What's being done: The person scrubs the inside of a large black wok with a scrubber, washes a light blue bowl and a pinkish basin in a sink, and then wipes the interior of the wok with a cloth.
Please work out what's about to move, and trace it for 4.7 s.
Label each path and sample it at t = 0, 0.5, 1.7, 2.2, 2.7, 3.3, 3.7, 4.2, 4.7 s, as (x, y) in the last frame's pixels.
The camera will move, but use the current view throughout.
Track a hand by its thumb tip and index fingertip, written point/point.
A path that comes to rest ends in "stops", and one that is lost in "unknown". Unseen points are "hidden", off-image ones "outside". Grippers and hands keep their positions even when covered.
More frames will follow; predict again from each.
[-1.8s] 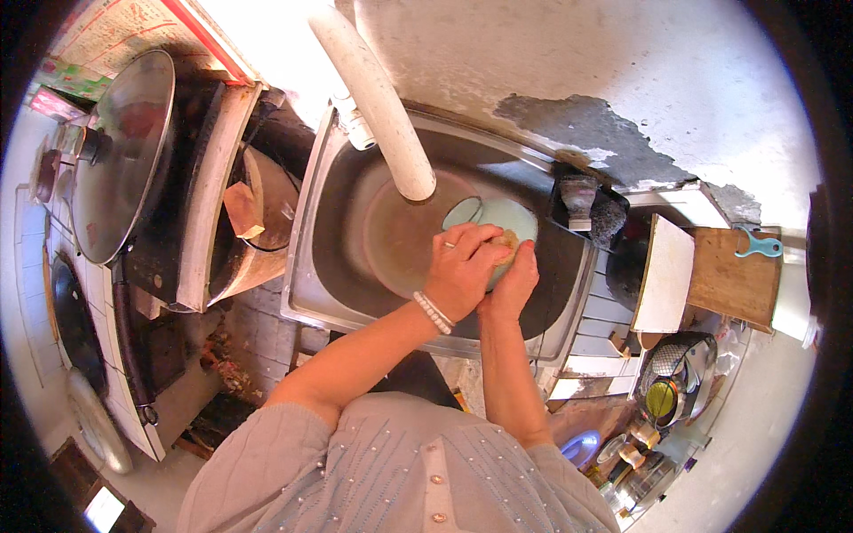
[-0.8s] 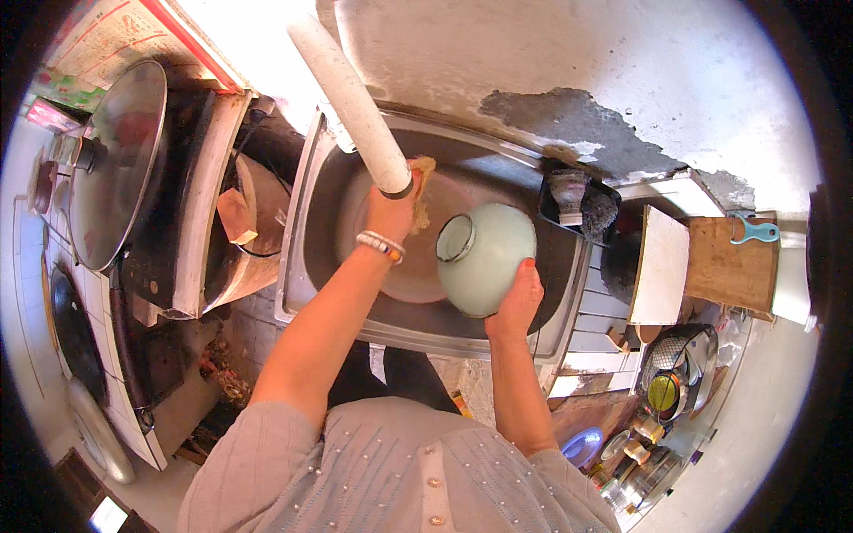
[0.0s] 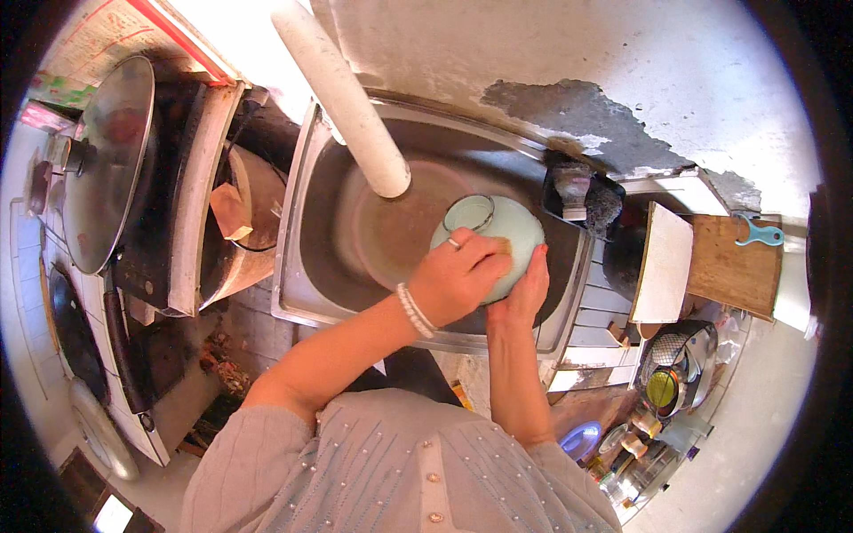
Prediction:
light blue enamel bowl: (490, 240) (509, 255) (509, 309) (542, 335) (498, 332) (586, 403) (599, 381) (595, 368) (596, 366)
yellow dishcloth: (501, 248) (397, 231) hidden hidden hidden hidden hidden hidden hidden
left hand: (491, 274)/(500, 265) (396, 234)/(397, 224) (401, 206)/(401, 197) (389, 206)/(384, 203) (386, 211)/(382, 204) (429, 253)/(442, 237) (388, 194)/(382, 175) (401, 258)/(412, 253) (356, 246)/(364, 240)
right hand: (544, 249)/(524, 233) (546, 257)/(540, 244) (490, 362)/(503, 357) (497, 386)/(518, 386) (471, 400)/(478, 401) (547, 434)/(561, 433) (569, 407)/(575, 406) (560, 394)/(567, 394) (560, 389)/(563, 387)

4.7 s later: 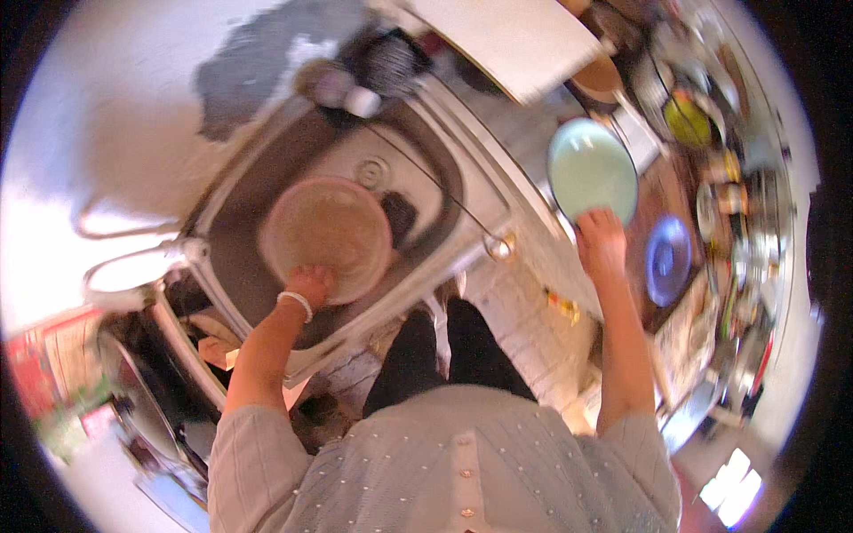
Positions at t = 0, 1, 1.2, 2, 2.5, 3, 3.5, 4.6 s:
pink plastic basin: (327, 241) (298, 264) (296, 271) (288, 229) (293, 271) (279, 284) (295, 255) (285, 250)
left hand: (323, 288)/(326, 278) (271, 327)/(289, 309) (263, 323)/(278, 312) (232, 269)/(248, 248) (268, 304)/(275, 298) (271, 304)/(268, 303) (298, 273)/(292, 275) (283, 291)/(281, 291)
right hand: (582, 229)/(582, 226) (554, 314)/(571, 298) (552, 312)/(566, 295) (531, 302)/(538, 287) (506, 297)/(510, 284) (470, 309)/(468, 295) (477, 306)/(476, 291) (472, 299)/(469, 283)

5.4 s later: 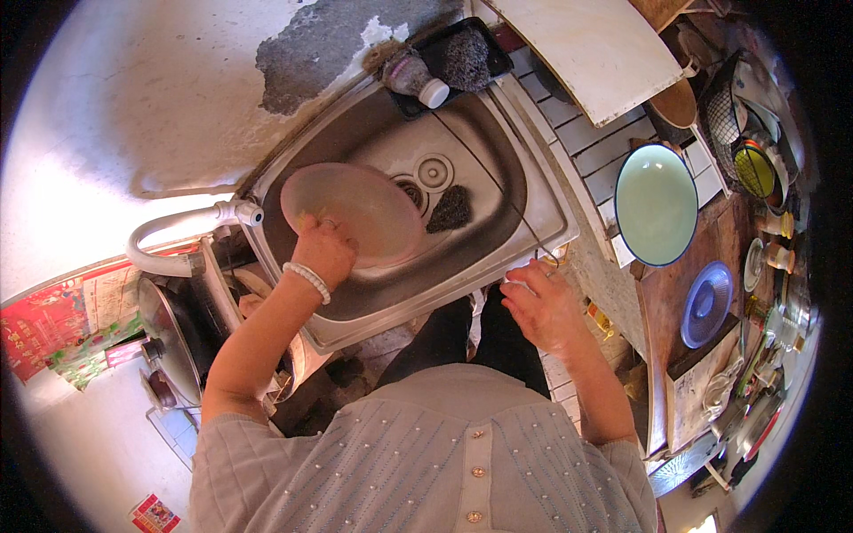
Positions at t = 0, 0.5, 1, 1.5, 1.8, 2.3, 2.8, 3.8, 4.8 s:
yellow dishcloth: (308, 221) (358, 231) (408, 242) (424, 234) (466, 232) (481, 133) (470, 140) stops
pink plastic basin: (352, 216) (368, 231) (363, 223) (363, 223) (363, 223) (363, 223) (363, 223) (363, 223) (382, 205)
left hand: (344, 253)/(343, 248) (350, 287)/(349, 273) (410, 235)/(415, 222) (422, 235)/(424, 213) (463, 244)/(457, 202) (465, 159)/(450, 135) (448, 194)/(428, 167) (398, 327)/(389, 309) (378, 400)/(371, 395)
right hand: (510, 304)/(510, 290) (507, 306)/(507, 291) (497, 310)/(495, 294) (502, 307)/(501, 287) (492, 234)/(497, 214) (522, 128)/(524, 118) (521, 132)/(527, 90) (461, 281)/(453, 264) (419, 208)/(433, 204)

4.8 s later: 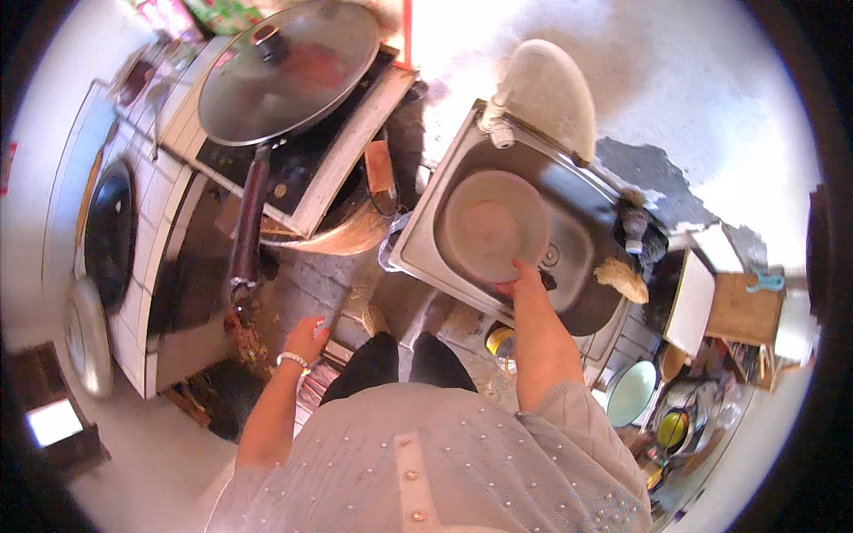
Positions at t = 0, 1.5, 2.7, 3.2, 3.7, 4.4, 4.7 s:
pink plastic basin: (496, 227) (573, 346) (418, 355) (245, 319) (199, 289) (127, 191) (129, 190)
left hand: (325, 332)/(319, 321) (313, 326)/(313, 318) (314, 359)/(312, 352) (268, 362)/(271, 359) (234, 350)/(239, 348) (144, 342)/(138, 340) (145, 340)/(138, 343)
right hand: (512, 257)/(511, 263) (557, 399)/(562, 386) (455, 398)/(455, 379) (288, 341)/(282, 324) (232, 298)/(231, 291) (127, 216)/(130, 202) (125, 198)/(125, 179)

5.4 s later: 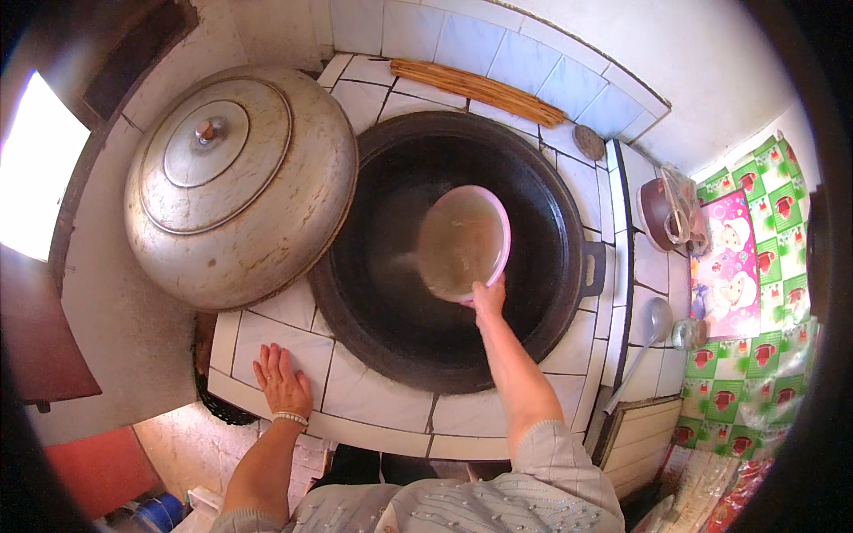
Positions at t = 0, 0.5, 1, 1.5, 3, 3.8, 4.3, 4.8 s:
pink plastic basin: (464, 244) (430, 245) (502, 291) (517, 468) outside outside outside outside
left hand: (297, 376)/(284, 351) (294, 379)/(282, 354) (289, 367)/(279, 344) (283, 328)/(272, 310) (351, 339)/(340, 335) (338, 354)/(329, 343) (334, 358)/(327, 345) (354, 391)/(349, 365)
right hand: (477, 284)/(494, 268) (447, 293)/(447, 278) (508, 362)/(512, 337) (480, 518)/(493, 500) outside outside outside outside

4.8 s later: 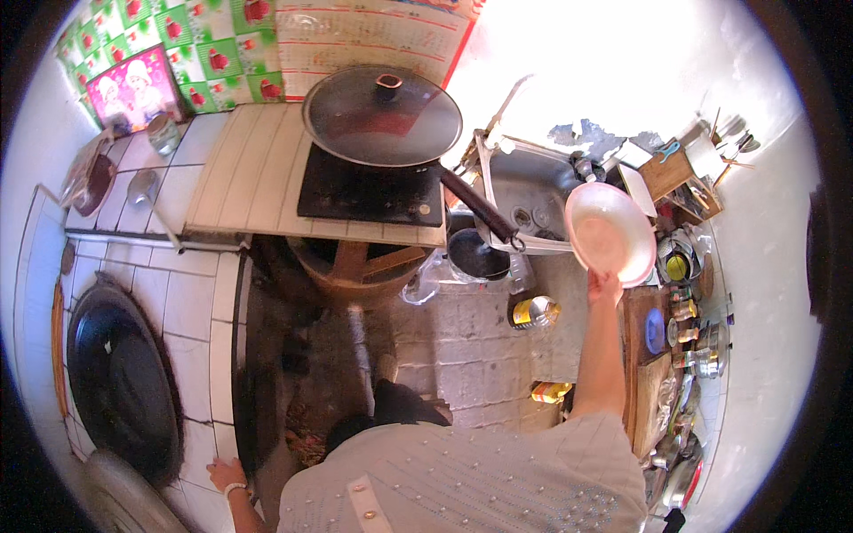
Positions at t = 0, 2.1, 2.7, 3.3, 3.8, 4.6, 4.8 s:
pink plastic basin: (610, 236) (148, 399) (132, 373) (346, 359) (541, 288) (588, 240) (589, 237)
left hand: (234, 461)/(218, 463) (221, 489)/(205, 484) (214, 490)/(198, 484) (205, 486)/(193, 480) (218, 462)/(203, 461) (238, 470)/(205, 461) (238, 473)/(206, 462)
right hand: (606, 269)/(603, 267) (166, 392)/(164, 386) (165, 379)/(160, 368) (399, 407)/(394, 381) (548, 333)/(550, 326) (596, 256)/(598, 255) (597, 250)/(600, 249)

